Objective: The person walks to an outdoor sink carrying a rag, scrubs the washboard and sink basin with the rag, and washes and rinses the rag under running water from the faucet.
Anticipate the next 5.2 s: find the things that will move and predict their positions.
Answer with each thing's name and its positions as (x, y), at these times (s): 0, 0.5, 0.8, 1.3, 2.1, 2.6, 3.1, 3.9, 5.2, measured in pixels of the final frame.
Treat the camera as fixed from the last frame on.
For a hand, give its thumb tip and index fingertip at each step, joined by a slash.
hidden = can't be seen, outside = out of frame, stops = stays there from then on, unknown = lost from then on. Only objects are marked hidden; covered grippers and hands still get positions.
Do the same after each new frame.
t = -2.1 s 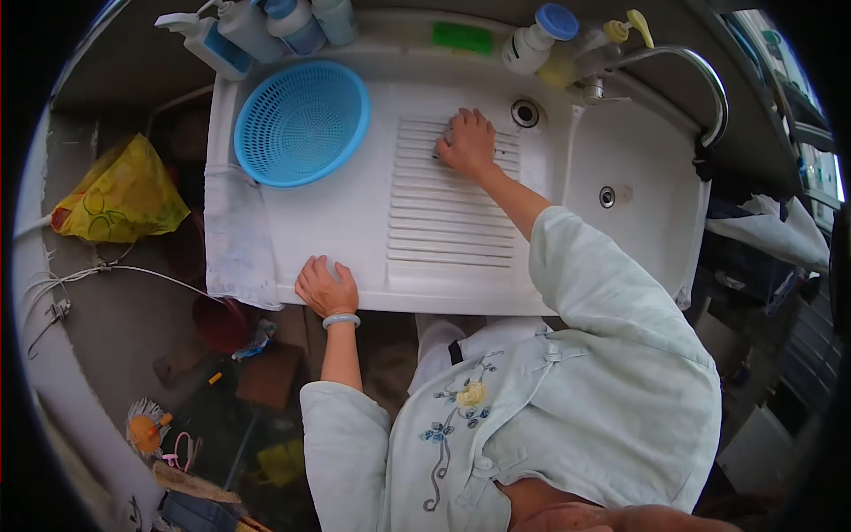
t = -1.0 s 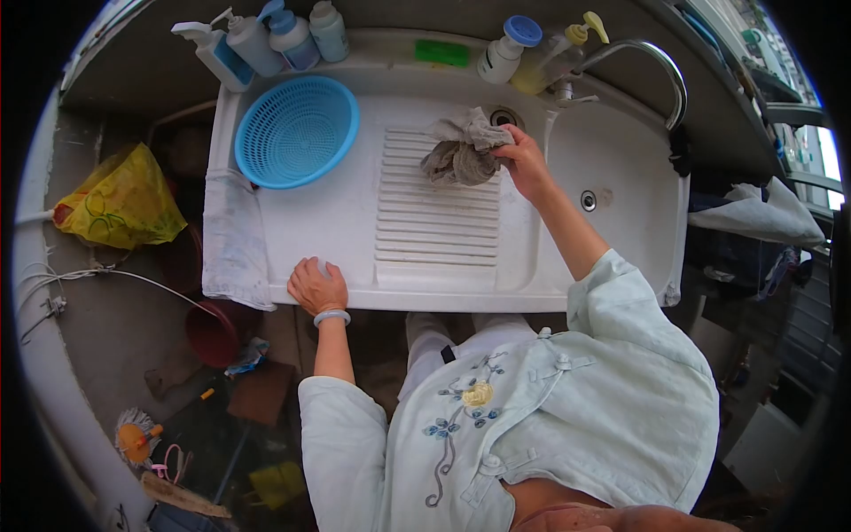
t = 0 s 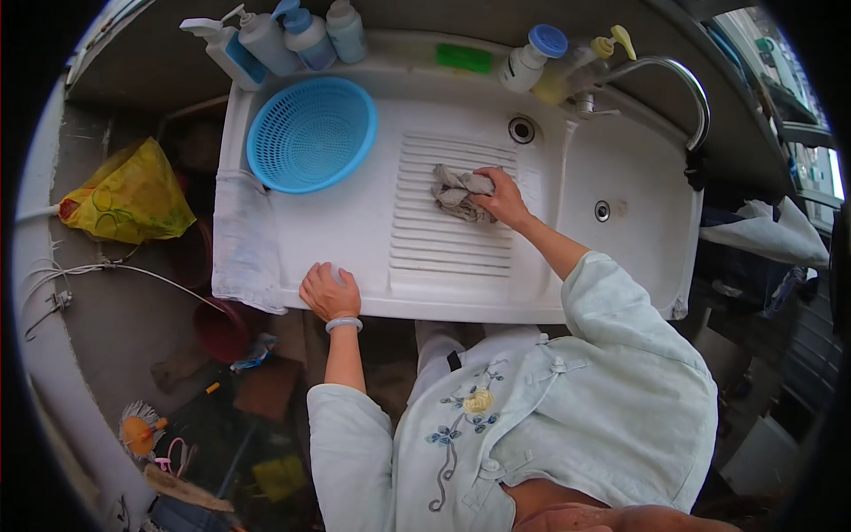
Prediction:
grey rag: (460, 193) (428, 202) (448, 189) (438, 179) (464, 223) (428, 175) (501, 180) (483, 223) (592, 160)
right hand: (471, 196)/(477, 174) (455, 216)/(445, 199) (461, 183)/(465, 163) (433, 166)/(439, 156) (470, 244)/(463, 231) (431, 177)/(433, 157) (514, 196)/(507, 172) (515, 211)/(502, 192) (621, 143)/(618, 122)

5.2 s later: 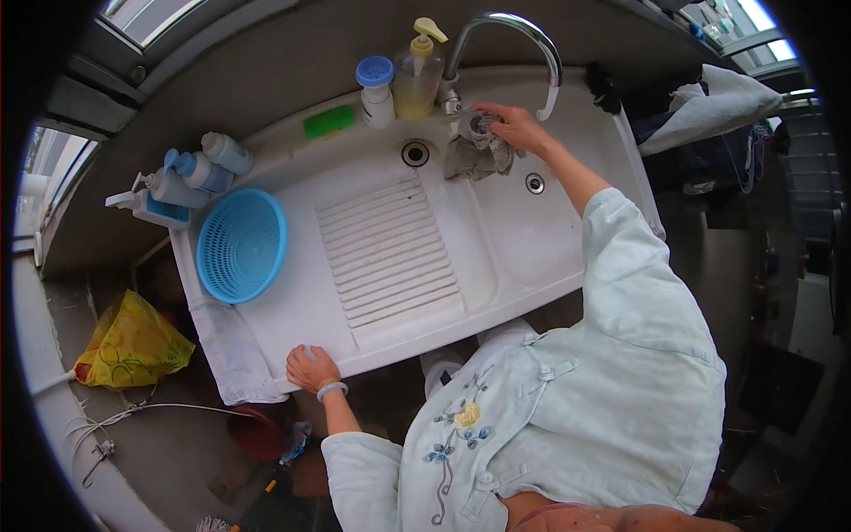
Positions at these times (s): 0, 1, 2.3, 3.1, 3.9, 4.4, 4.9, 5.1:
grey rag: (477, 149) (536, 105) (545, 101) (522, 113) (398, 244) (473, 172) (448, 185) (377, 241)
right hand: (495, 118)/(485, 99) (567, 91)/(552, 79) (583, 96)/(579, 80) (547, 77)/(538, 74) (396, 282)/(383, 268) (473, 152)/(476, 147) (451, 160)/(441, 164) (394, 244)/(389, 229)

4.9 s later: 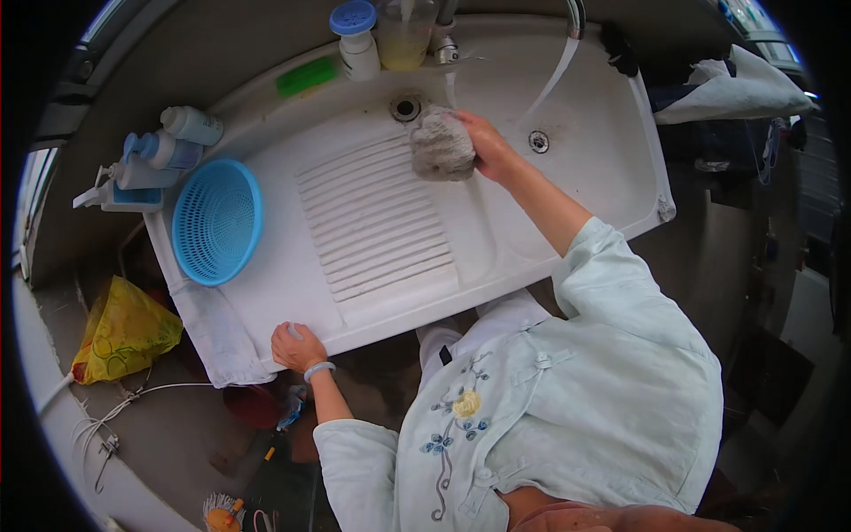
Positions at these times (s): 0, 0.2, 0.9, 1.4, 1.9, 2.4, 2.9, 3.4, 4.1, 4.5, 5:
grey rag: (441, 144) (363, 205) (370, 210) (370, 210) (370, 210) (391, 220) (416, 202) (394, 188) (377, 170) (377, 199) (376, 177)
right hand: (445, 117)/(433, 121) (379, 213)/(374, 195) (545, 121)/(552, 115) (547, 149)/(550, 134) (490, 159)/(486, 141) (389, 246)/(382, 221) (381, 234)/(376, 224) (358, 219)/(360, 210) (367, 177)/(368, 166) (356, 206)/(360, 196) (370, 163)/(369, 144)

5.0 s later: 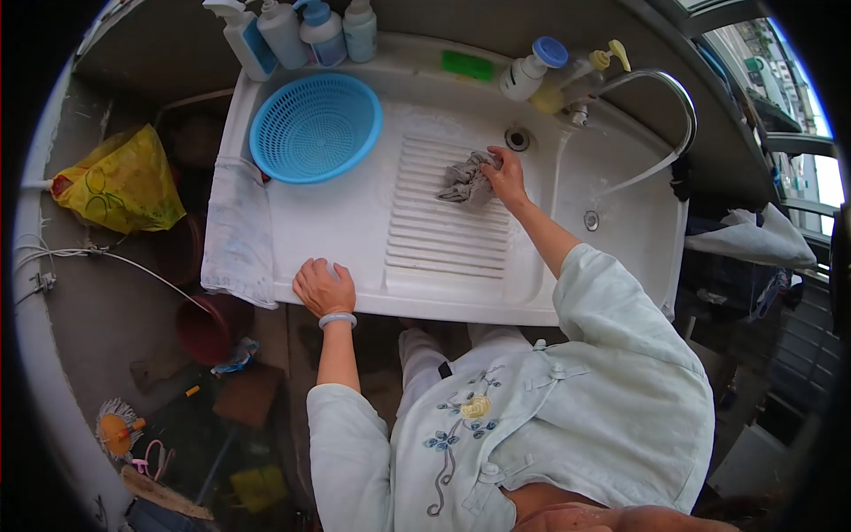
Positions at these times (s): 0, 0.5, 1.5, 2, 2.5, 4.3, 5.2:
grey rag: (467, 180) (478, 197) (513, 207) (490, 172) (461, 186) (497, 177) (495, 191)
right hand: (484, 164)/(489, 149) (481, 219)/(477, 211) (468, 232)/(475, 227) (489, 144)/(488, 145) (472, 171)/(477, 165) (556, 152)/(549, 149) (501, 143)/(500, 133)

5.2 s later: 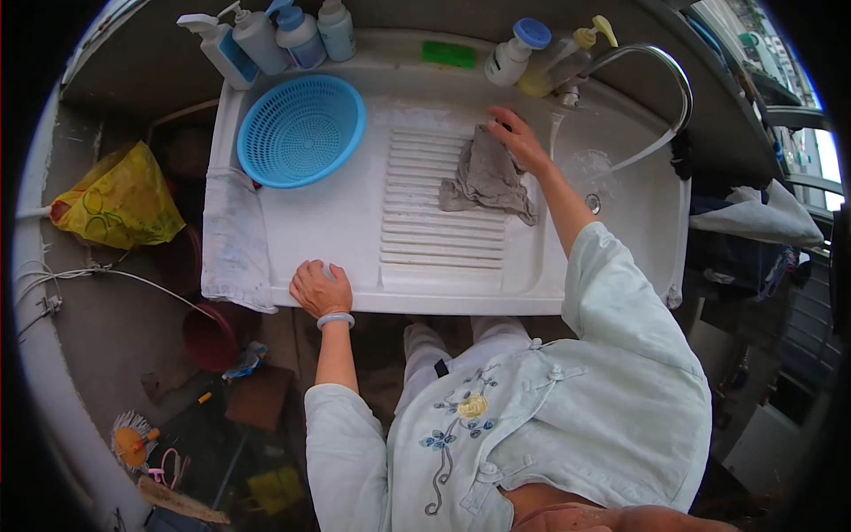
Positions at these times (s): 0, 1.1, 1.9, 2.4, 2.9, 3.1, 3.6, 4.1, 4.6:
grey rag: (488, 180) (450, 164) (487, 209) (486, 210) (495, 198) (484, 209) (586, 160) (624, 180) (619, 175)
left hand: (330, 267)/(320, 265) (332, 267)/(323, 264) (331, 267)/(323, 264) (331, 267)/(323, 264) (332, 267)/(323, 265) (332, 268)/(322, 266) (401, 205)/(392, 195) (621, 157)/(621, 146) (606, 137)/(603, 134)
right hand: (490, 130)/(488, 120) (420, 147)/(428, 143) (476, 218)/(477, 209) (468, 236)/(470, 220) (456, 195)/(461, 196) (470, 195)/(471, 198) (596, 141)/(592, 136) (639, 164)/(637, 157) (636, 162)/(629, 152)

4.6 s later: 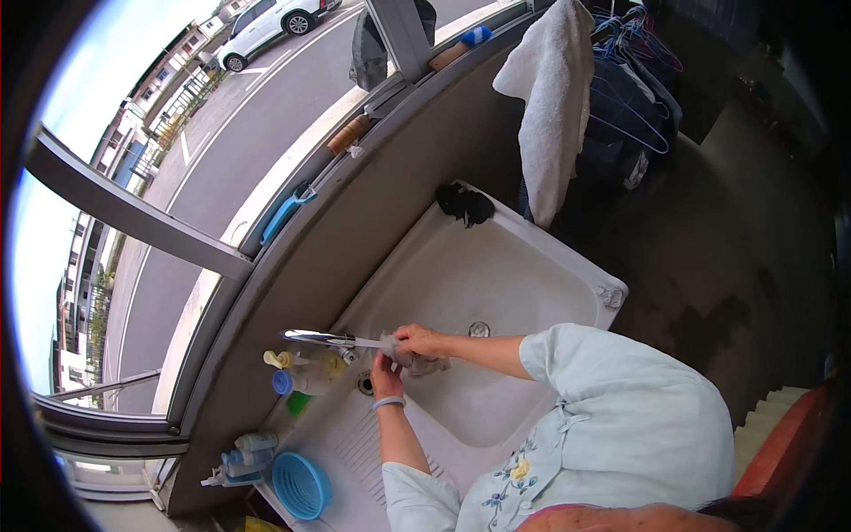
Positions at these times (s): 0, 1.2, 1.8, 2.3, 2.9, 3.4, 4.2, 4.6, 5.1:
grey rag: (415, 356) (414, 354) (470, 310) (475, 341) (462, 330) (447, 361) (470, 340) (484, 320) (455, 303)
left hand: (380, 351)/(382, 344) (395, 371)/(387, 365) (456, 361)/(453, 356) (464, 362)/(463, 362) (433, 338)/(427, 337) (427, 356)/(438, 354) (470, 361)/(459, 350) (474, 342)/(465, 340) (423, 306)/(414, 317)
right hand: (398, 350)/(391, 347) (392, 323)/(384, 327) (501, 300)/(493, 286) (490, 350)/(492, 341) (476, 305)/(485, 300) (440, 389)/(438, 385) (499, 346)/(494, 338) (490, 310)/(486, 309) (484, 279)/(480, 273)

